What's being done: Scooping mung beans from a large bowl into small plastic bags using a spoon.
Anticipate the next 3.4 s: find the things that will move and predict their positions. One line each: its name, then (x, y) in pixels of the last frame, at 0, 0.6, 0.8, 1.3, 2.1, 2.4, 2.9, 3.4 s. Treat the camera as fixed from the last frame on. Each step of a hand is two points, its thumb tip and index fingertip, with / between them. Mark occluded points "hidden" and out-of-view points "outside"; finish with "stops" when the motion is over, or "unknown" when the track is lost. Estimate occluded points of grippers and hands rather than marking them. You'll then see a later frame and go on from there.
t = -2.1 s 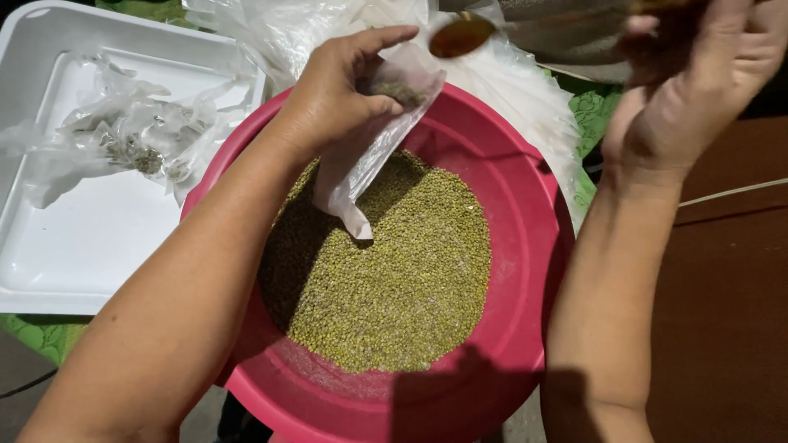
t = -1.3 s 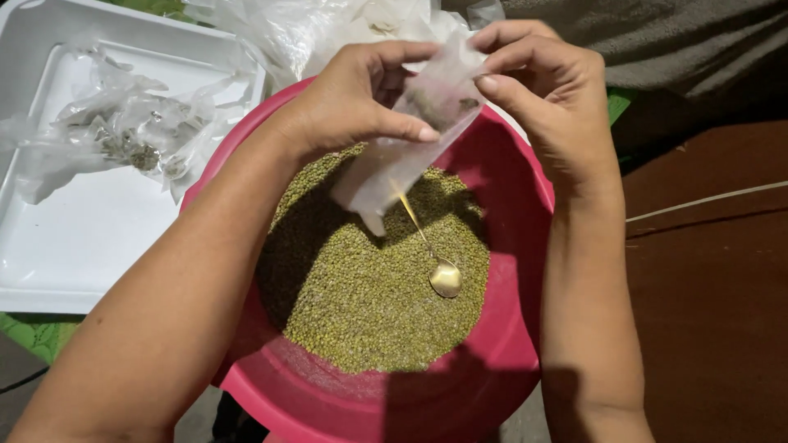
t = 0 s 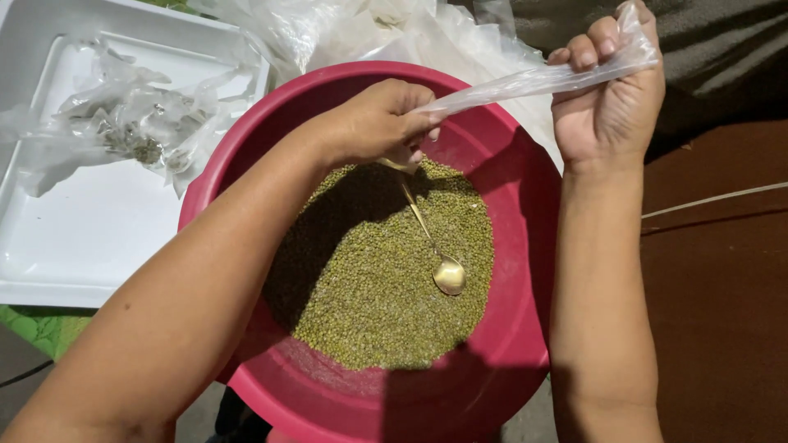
small clear plastic bag: (511, 86) (504, 80) (490, 92) (405, 71) (398, 81) (392, 73) (402, 116) (398, 74)
left hand: (445, 117)/(431, 138) (454, 126)/(449, 141) (463, 136)/(435, 148) (394, 22)/(382, 27) (427, 62)/(421, 75) (419, 41)/(430, 53) (430, 104)/(437, 107) (416, 59)/(415, 63)
right hand: (635, 1)/(628, 33) (440, 64)/(408, 89) (555, 17)/(531, 59) (439, 125)/(453, 125) (456, 58)/(466, 47) (384, 115)/(389, 133) (433, 89)/(447, 83) (401, 107)/(411, 91)

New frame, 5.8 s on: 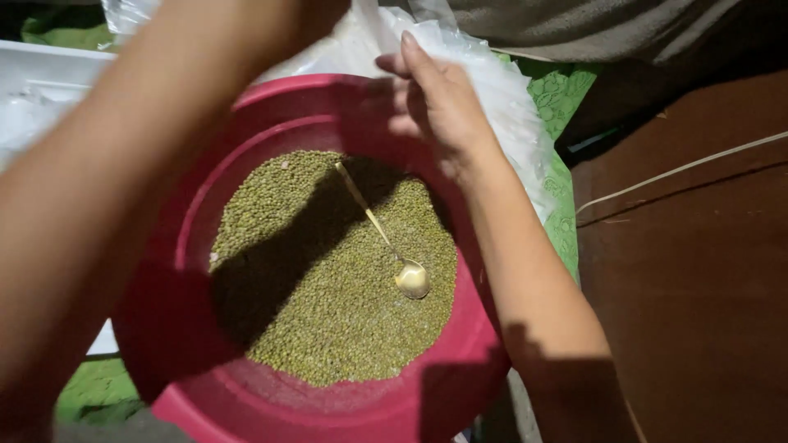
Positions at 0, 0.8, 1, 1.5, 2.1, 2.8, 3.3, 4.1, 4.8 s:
gold long-handled spoon: (380, 231) (380, 231) (388, 235) (401, 240) (401, 221) (470, 132) (486, 58) (497, 49) (503, 58)
small clear plastic bag: hidden (334, 145) (309, 151) (326, 168) (335, 173) (351, 186) (359, 188) (351, 201) (351, 182)
right hand: (400, 47)/(375, 70) (365, 200)/(352, 190) (363, 193)/(350, 177) (361, 180)/(363, 187) (359, 163)/(362, 156) (507, 60)/(502, 70) outside outside outside

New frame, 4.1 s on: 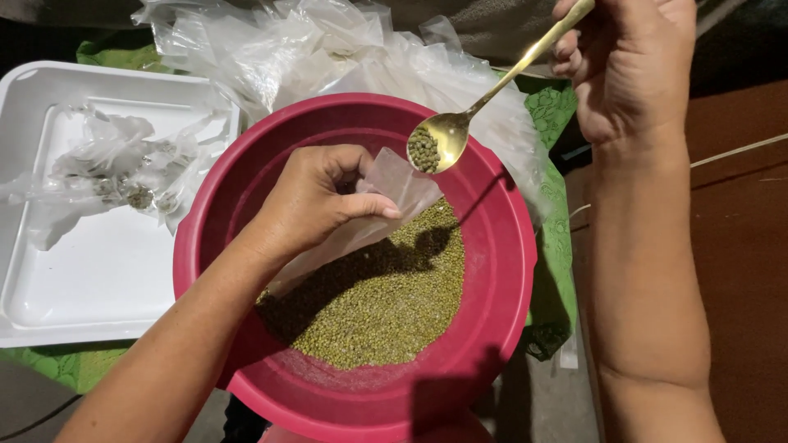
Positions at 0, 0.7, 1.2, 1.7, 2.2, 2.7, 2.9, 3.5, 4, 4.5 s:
gold long-handled spoon: (505, 80) (511, 88) (528, 90) (434, 179) (529, 81) (523, 76) (496, 62) (396, 240) stops
small clear plastic bag: (376, 209) (377, 193) (348, 196) (339, 206) (356, 201) (351, 193) (350, 186) (342, 171) (386, 120) (444, 113)
left hand: (402, 211)/(375, 200) (402, 204)/(376, 175) (378, 178)/(379, 150) (368, 183)/(372, 140) (382, 195)/(378, 136) (381, 184)/(371, 127) (379, 180)/(364, 118) (371, 156)/(348, 100) (425, 154)/(422, 117) (417, 143)/(402, 169)
right hand: outside outside/(581, 1) (655, 2)/(644, 10) (475, 134)/(469, 134) (633, 3)/(632, 4) outside outside (401, 163)/(395, 121) (411, 76)/(417, 76) (520, 46)/(533, 42)

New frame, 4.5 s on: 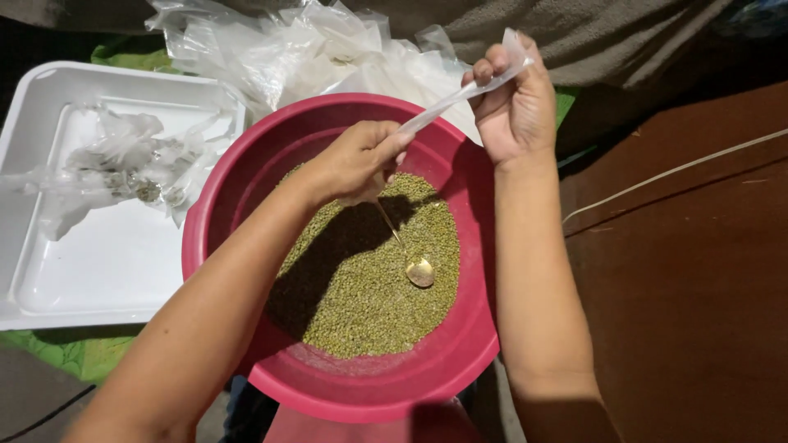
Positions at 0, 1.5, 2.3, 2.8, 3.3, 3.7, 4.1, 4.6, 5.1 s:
small clear plastic bag: (437, 108) (343, 118) (361, 114) (344, 107) (330, 109) (356, 105) (370, 107) (381, 122) hidden
left hand: (412, 137)/(398, 162) (357, 75)/(354, 78) (376, 101)/(376, 102) (354, 86)/(356, 89) (341, 78)/(341, 73) (367, 97)/(365, 89) (372, 98)/(371, 116) (376, 132)/(383, 118) (211, 95)/(175, 71)
right hand: (507, 46)/(519, 43) (352, 174)/(351, 165) (408, 87)/(412, 64) (344, 133)/(345, 150) (330, 148)/(336, 154) (361, 116)/(363, 121) (372, 109)/(375, 108) (392, 108)/(392, 112) (396, 139)/(403, 114)

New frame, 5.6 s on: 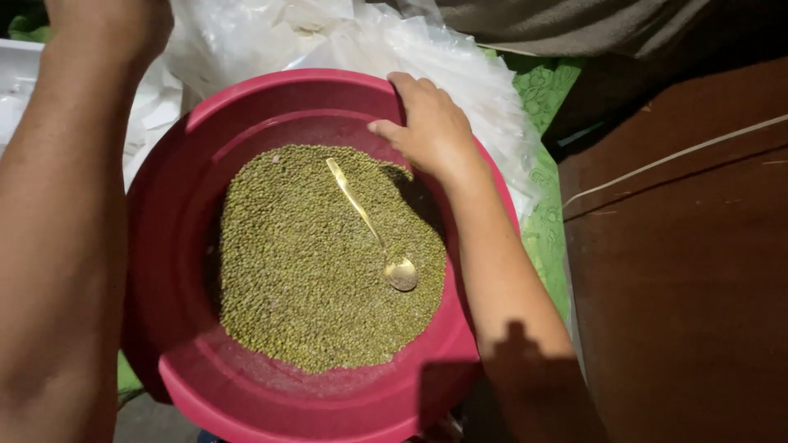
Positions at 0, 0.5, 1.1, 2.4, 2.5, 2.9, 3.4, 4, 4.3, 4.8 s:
small clear plastic bag: hidden (377, 63) (376, 77) (304, 149) (302, 159) (315, 171) (316, 180) (279, 179) (273, 165) (262, 171)
right hand: (372, 127)/(387, 82) (400, 43)/(402, 28) (415, 40)/(427, 42) (342, 210)/(313, 188) (348, 170)/(328, 148) (354, 111)/(349, 99) (367, 94)/(373, 97) (348, 182)/(352, 171) (352, 176)/(345, 170) (356, 185)/(350, 163)

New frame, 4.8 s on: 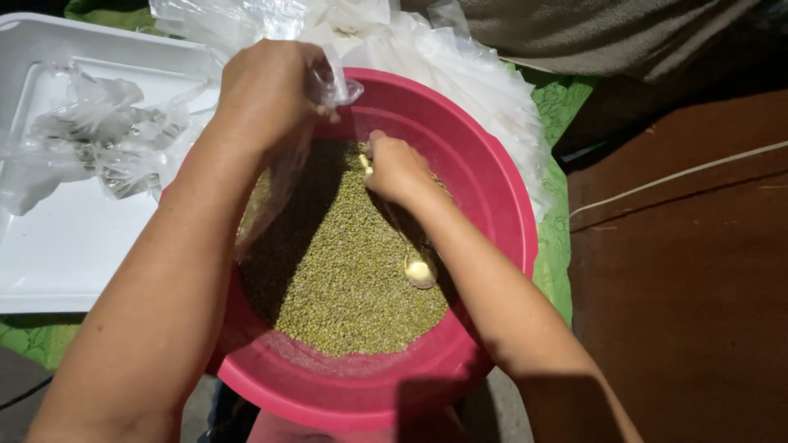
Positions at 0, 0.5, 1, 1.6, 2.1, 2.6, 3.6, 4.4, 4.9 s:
gold long-handled spoon: (396, 225) (399, 129) (451, 115) (474, 73) (391, 144) (466, 96) (375, 231) stops
small clear plastic bag: (293, 158) (299, 153) (311, 158) (314, 156) (314, 156) (314, 155) (329, 151) (402, 100) (402, 113)
left hand: (329, 117)/(326, 85) (321, 130)/(339, 98) (317, 145)/(339, 136) (344, 131)/(367, 100) (342, 138)/(355, 115) (326, 138)/(364, 121) (362, 132)/(380, 95) (410, 150)/(406, 103) (419, 104)/(408, 64)
right hand: (377, 179)/(372, 157) (436, 61)/(420, 77) (515, 51)/(503, 55) (596, 14)/(571, 27) (420, 75)/(408, 91) (558, 35)/(544, 46) (398, 93)/(396, 97) (455, 53)/(463, 52) (431, 75)/(449, 44)

